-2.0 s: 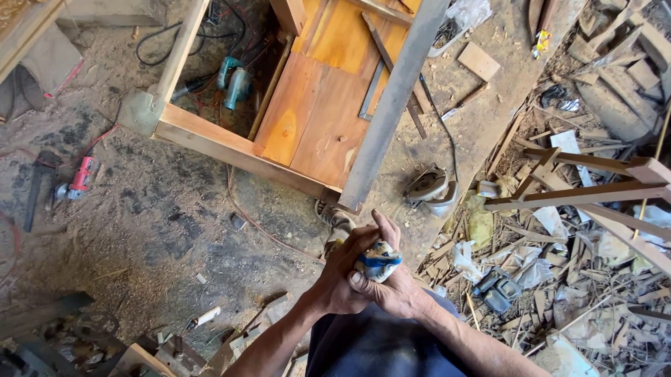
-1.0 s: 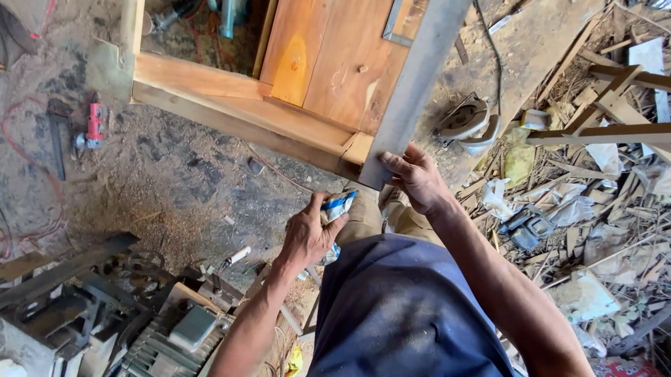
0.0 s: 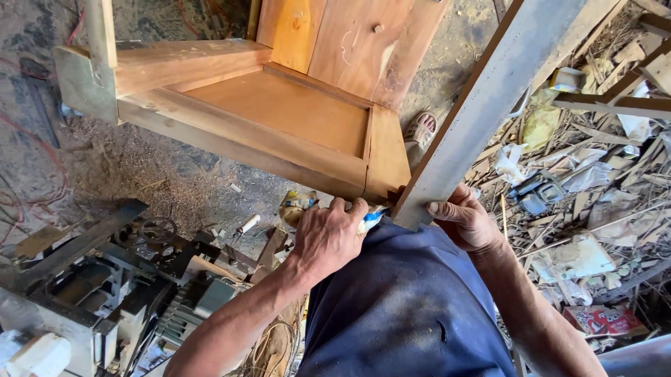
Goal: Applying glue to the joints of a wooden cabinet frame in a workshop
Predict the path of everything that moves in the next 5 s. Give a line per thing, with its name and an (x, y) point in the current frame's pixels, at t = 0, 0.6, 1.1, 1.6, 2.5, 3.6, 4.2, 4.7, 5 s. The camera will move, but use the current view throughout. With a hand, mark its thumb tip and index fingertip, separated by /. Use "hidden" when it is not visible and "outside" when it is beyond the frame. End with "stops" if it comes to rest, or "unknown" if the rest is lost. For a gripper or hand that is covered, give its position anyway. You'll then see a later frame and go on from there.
blue and white glue pouch: (368, 220) (369, 220) (372, 222) (372, 222) (372, 223) (356, 223) (358, 223) (357, 246) (371, 251)
long grey wooden rail: (482, 110) (481, 116) (472, 113) (468, 115) (478, 128) (452, 230) (439, 255) (435, 242) (438, 237)
left hand: (361, 228)/(359, 212) (364, 227)/(359, 220) (364, 225)/(359, 225) (363, 225)/(358, 226) (362, 225)/(361, 222) (366, 225)/(353, 223) (365, 220)/(351, 225) (365, 242)/(352, 250) (377, 243)/(367, 252)
right hand: (418, 209)/(418, 184) (422, 210)/(421, 184) (423, 212)/(418, 182) (422, 212)/(417, 182) (419, 208)/(417, 184) (413, 204)/(415, 185) (421, 196)/(422, 192) (420, 193)/(419, 187) (416, 190)/(417, 189)

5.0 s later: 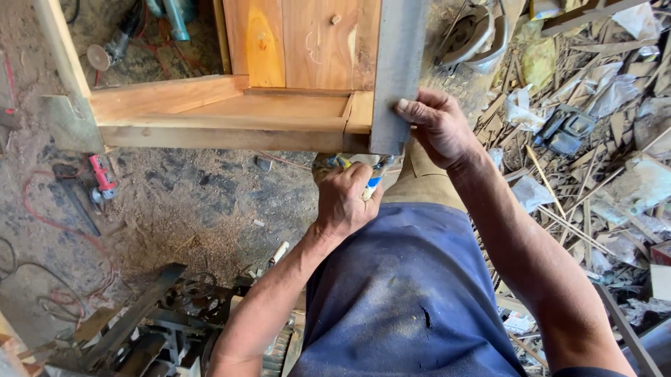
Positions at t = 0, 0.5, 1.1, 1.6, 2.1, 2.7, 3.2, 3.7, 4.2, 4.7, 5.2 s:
blue and white glue pouch: (371, 185) (366, 184) (409, 180) (433, 174) (442, 169) (438, 178) (400, 185) (361, 187) (362, 181) (350, 187) (352, 185)
long grey wooden rail: (397, 75) (400, 61) (419, 33) (411, 18) (407, 20) (402, 53) stops
left hand: (375, 176)/(367, 188) (370, 173)/(364, 191) (405, 170)/(407, 191) (417, 162)/(431, 177) (419, 162)/(432, 174) (411, 165)/(421, 173) (392, 171)/(398, 185) (358, 173)/(356, 190) (363, 165)/(357, 182) (345, 172)/(345, 183) (346, 173)/(349, 174)
right hand: (396, 104)/(397, 104) (395, 106)/(397, 104) (394, 102)/(400, 108) (422, 99)/(413, 102) (420, 99)/(414, 98) (453, 163)/(427, 146) (444, 198)/(415, 139) (395, 201)/(401, 139) (390, 201)/(402, 139) (390, 182)/(388, 156) (458, 151)/(411, 128)

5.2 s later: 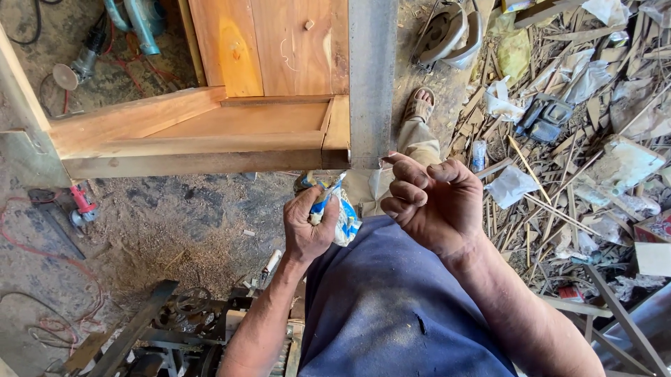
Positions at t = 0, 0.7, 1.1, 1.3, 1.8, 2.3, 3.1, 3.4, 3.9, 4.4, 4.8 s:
blue and white glue pouch: (335, 207) (339, 210) (336, 209) (330, 209) (320, 209) (324, 197) (339, 174) (342, 173) (347, 179) (348, 190) (345, 198)
long grey wooden rail: (372, 84) (372, 84) (372, 84) (372, 84) (372, 84) (365, 88) (371, 49) (376, 39) (372, 31) (371, 28) (371, 39)
left hand: (329, 196)/(331, 196) (339, 195)/(338, 200) (337, 192)/(333, 209) (332, 193)/(326, 212) (328, 198)/(315, 217) (336, 183)/(324, 202) (347, 168)/(331, 183) (350, 168)/(336, 183) (353, 172)/(340, 184) (353, 181)/(343, 189) (354, 191)/(342, 195)
right hand: (436, 174)/(388, 151) (380, 227)/(368, 168) (405, 202)/(353, 169) (414, 196)/(356, 169) (387, 115)/(401, 74) (370, 92)/(374, 87) (374, 92)/(377, 83) (376, 89)/(379, 81) (376, 91)/(379, 82) (374, 95)/(377, 86) (368, 94)/(372, 82)

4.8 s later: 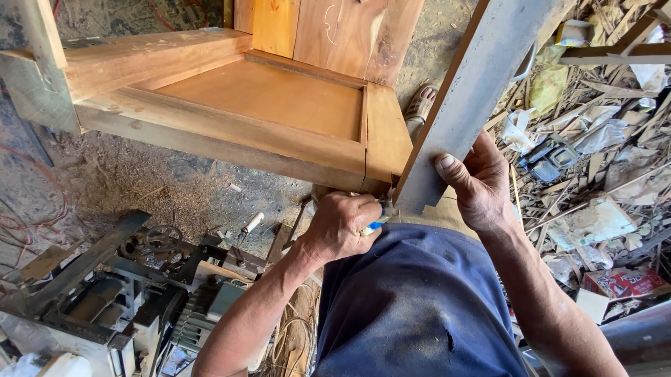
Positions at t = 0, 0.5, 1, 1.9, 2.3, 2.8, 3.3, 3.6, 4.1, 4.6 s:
blue and white glue pouch: (371, 226) (338, 224) (320, 245) (301, 270) (437, 254) outside (622, 21) outside outside outside
long grey wooden rail: (470, 105) (462, 112) (442, 122) outside outside stops
left hand: (381, 222)/(369, 223) (352, 232)/(342, 244) (330, 251)/(319, 259) (290, 263)/(285, 244) unknown
right hand: (439, 149)/(444, 133) (434, 148)/(444, 125) (414, 135)/(433, 112) (426, 140)/(429, 101) (548, 150)/(552, 100) outside (634, 176)/(668, 137) outside (542, 150)/(557, 135) (567, 101)/(618, 60)

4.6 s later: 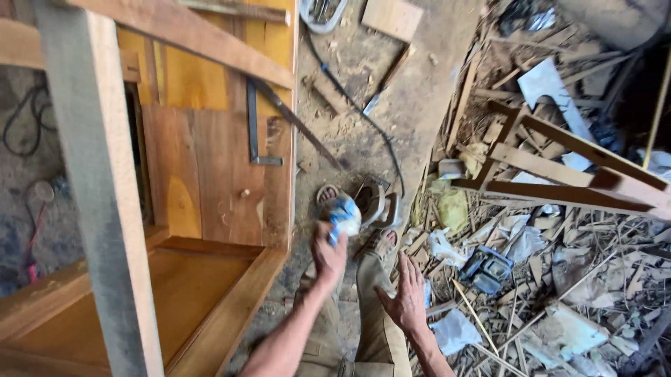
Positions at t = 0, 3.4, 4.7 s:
blue and white glue pouch: (342, 217) hidden outside
long grey wooden rail: (103, 188) (103, 188) (212, 302)
left hand: (342, 232)/(334, 230) outside outside
right hand: (377, 288)/(402, 254) (563, 322)/(560, 303) outside

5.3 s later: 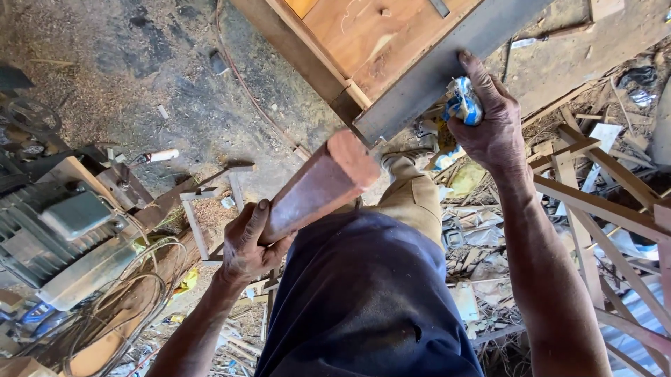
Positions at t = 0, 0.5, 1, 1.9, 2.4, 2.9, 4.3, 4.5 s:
blue and white glue pouch: (461, 104) (464, 106) (462, 109) (463, 109) (447, 97) (447, 100) (436, 103) (438, 102)
long grey wooden rail: (446, 63) (447, 72) (441, 81) (446, 77) (434, 62) (446, 60) outside outside
reddish wooden mallet block: (312, 193) (279, 76) (285, 60) (297, 29) (326, 146) (312, 145) outside outside
left hand: (287, 228)/(265, 206) (235, 97)/(253, 46) unknown
right hand: (458, 115)/(466, 53) (461, 115)/(473, 56) (461, 123)/(470, 81) (451, 115)/(471, 60) (440, 116)/(456, 57) (439, 119)/(461, 50) (444, 119)/(429, 62) (448, 117)/(432, 61)

